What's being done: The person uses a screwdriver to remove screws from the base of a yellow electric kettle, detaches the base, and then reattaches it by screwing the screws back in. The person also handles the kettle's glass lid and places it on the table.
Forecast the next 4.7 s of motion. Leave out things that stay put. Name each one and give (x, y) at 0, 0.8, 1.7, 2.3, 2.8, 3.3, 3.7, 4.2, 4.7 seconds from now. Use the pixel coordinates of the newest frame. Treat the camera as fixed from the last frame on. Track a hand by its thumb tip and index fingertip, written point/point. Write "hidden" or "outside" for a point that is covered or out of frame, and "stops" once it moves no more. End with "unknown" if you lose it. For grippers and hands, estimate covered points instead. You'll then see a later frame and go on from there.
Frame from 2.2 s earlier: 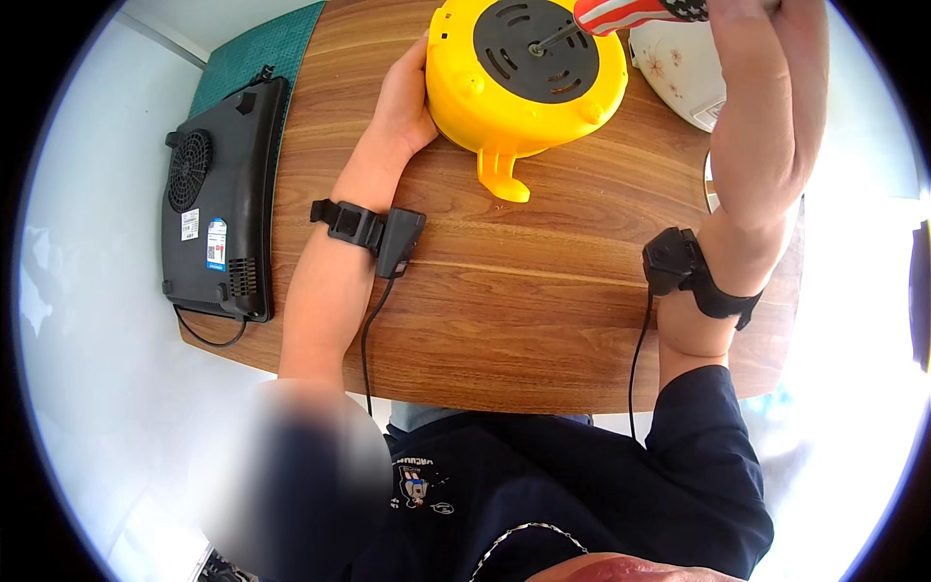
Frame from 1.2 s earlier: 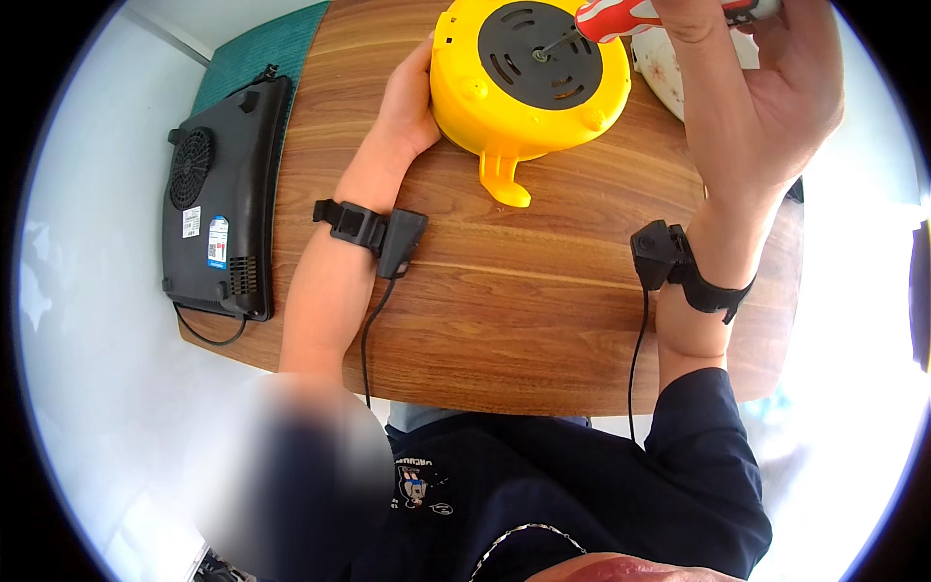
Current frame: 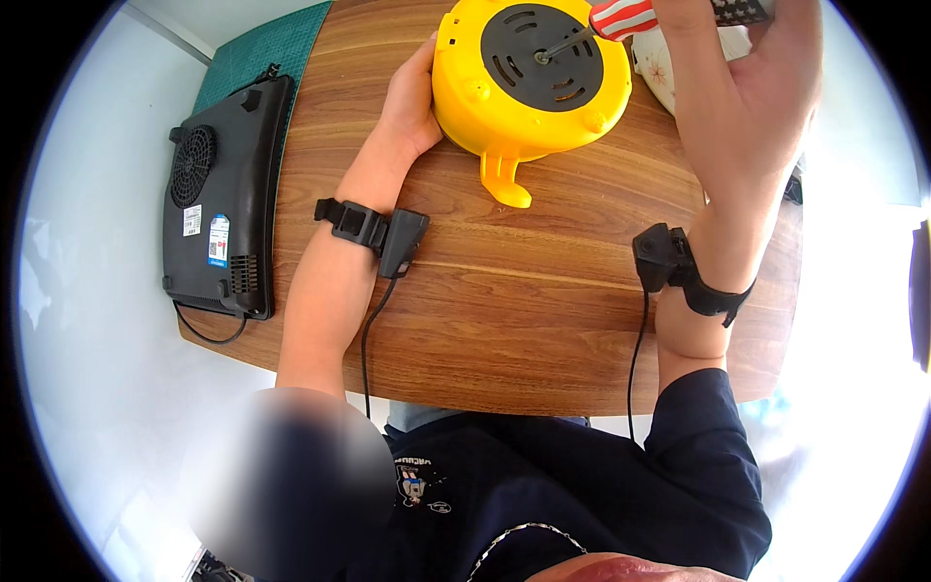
yellow electric kettle pot: (531, 80) (527, 81) (518, 72) (496, 51) outside outside outside outside outside
flag-patterned screwdriver: (627, 16) (623, 17) (610, 17) (656, 5) outside outside outside outside outside
left hand: (438, 37)/(478, 36) (434, 38)/(474, 36) (426, 36)/(467, 30) (384, 16)/(422, 12) unknown

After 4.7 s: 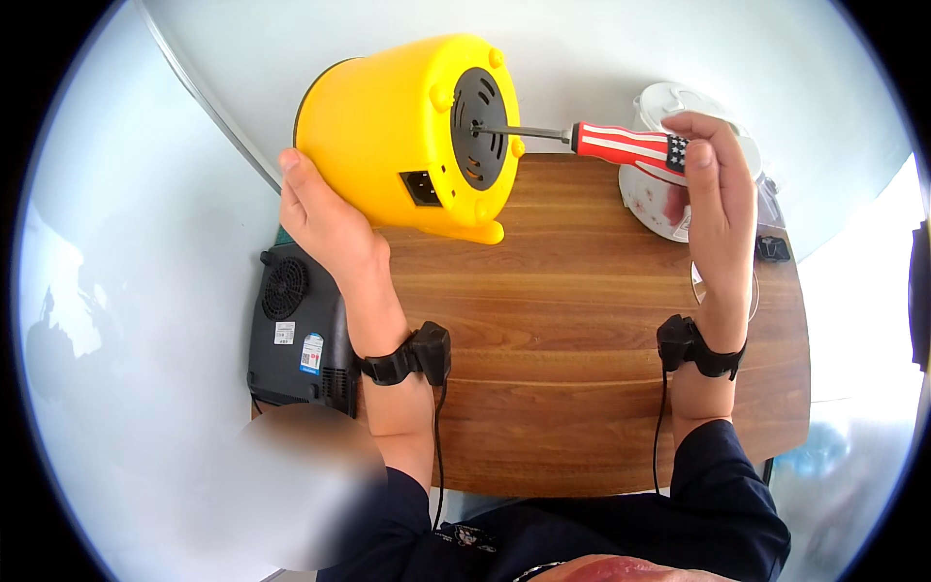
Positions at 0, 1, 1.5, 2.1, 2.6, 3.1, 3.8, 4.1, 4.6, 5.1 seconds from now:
yellow electric kettle pot: (406, 137) (412, 136) (425, 139) (422, 132) (420, 135) (425, 138) (420, 135) (413, 138) stops
flag-patterned screwdriver: (601, 141) (596, 150) (595, 158) (603, 146) (593, 149) (589, 145) (587, 149) (584, 154) (582, 162) (576, 163)
left hand: (282, 155)/(327, 141) (289, 148)/(332, 142) (308, 142)/(353, 149) (306, 150)/(350, 157) (308, 146)/(350, 140) (313, 143)/(353, 142) (307, 144)/(351, 143) (305, 148)/(351, 156) (310, 146)/(353, 154) (299, 144)/(342, 138)
right hand: (681, 140)/(674, 123) (632, 169)/(660, 138) (607, 175)/(636, 137) (664, 159)/(662, 142) (645, 149)/(654, 157) (658, 138)/(657, 137) (621, 179)/(647, 146) (613, 186)/(635, 163) (606, 189)/(620, 171) (589, 187)/(605, 156)

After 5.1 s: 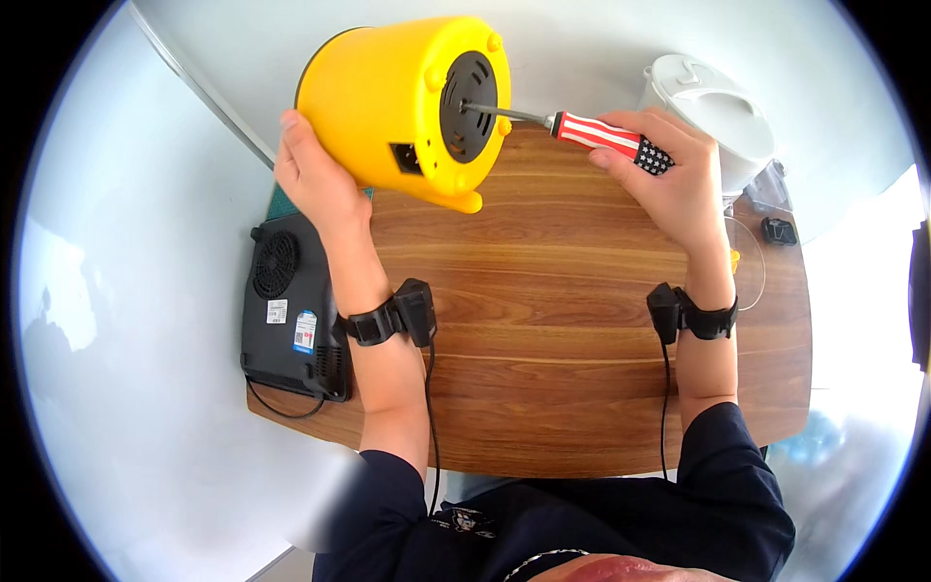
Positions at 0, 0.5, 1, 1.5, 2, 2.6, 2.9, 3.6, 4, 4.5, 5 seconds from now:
yellow electric kettle pot: (403, 108) (398, 105) (523, 143) (556, 186) (558, 188) (551, 161) (553, 145) (556, 142) (572, 146) stops
flag-patterned screwdriver: (577, 129) (573, 125) (712, 61) (694, 60) (687, 67) (660, 71) (667, 72) (668, 75) (687, 83) (762, 124) (871, 193)
left hand: (283, 117)/(329, 109) (287, 116)/(327, 135) (459, 109)/(446, 135) (598, 196)/(563, 204) (598, 203)/(568, 207) (593, 204)/(573, 202) (535, 173)/(540, 168) (529, 164)/(540, 159) (545, 172)/(563, 165) (555, 169)/(574, 158) (661, 261)/(696, 248)
right hand: (591, 155)/(609, 123) (592, 144)/(602, 130) (736, 84)/(718, 80) (718, 81)/(707, 77) (706, 84)/(696, 78) (682, 90)/(680, 80) (686, 94)/(688, 83) (687, 93)/(690, 85) (695, 79)/(698, 84) (750, 80)/(735, 81) unknown

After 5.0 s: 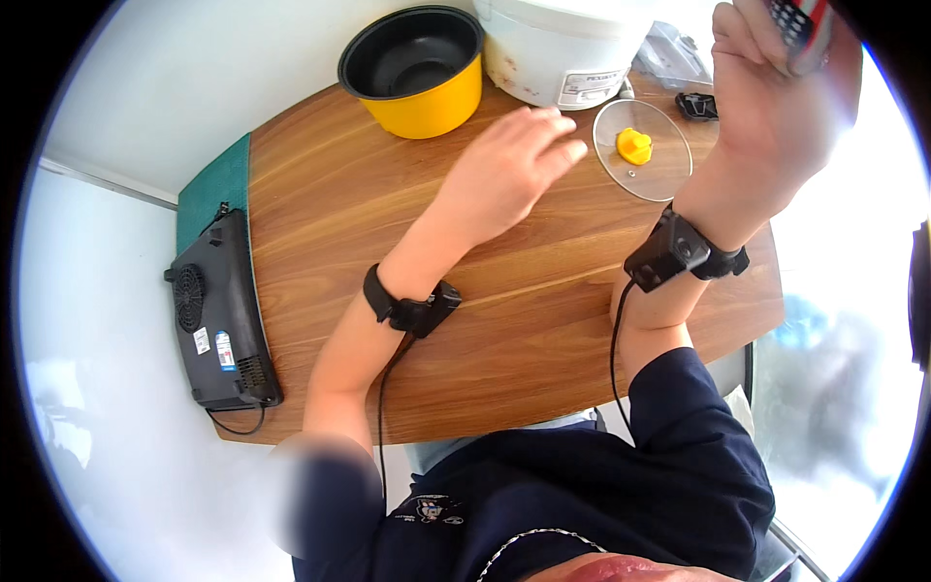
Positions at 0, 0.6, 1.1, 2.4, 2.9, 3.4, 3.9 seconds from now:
flag-patterned screwdriver: (797, 22) (829, 57) (770, 6) (473, 154) (483, 150) (496, 163) (496, 163)
round glass lid: (642, 150) (626, 154) (504, 185) (405, 200) stops
yellow lid knob: (634, 145) (619, 150) (489, 181) (378, 206) (379, 203) (373, 194) (362, 195)
left hand: (545, 167)/(581, 142) (554, 185)/(595, 166) (432, 219)/(455, 201) (395, 218)/(373, 190) (395, 212)/(372, 186) (387, 203)/(367, 181) (377, 203)/(354, 174)

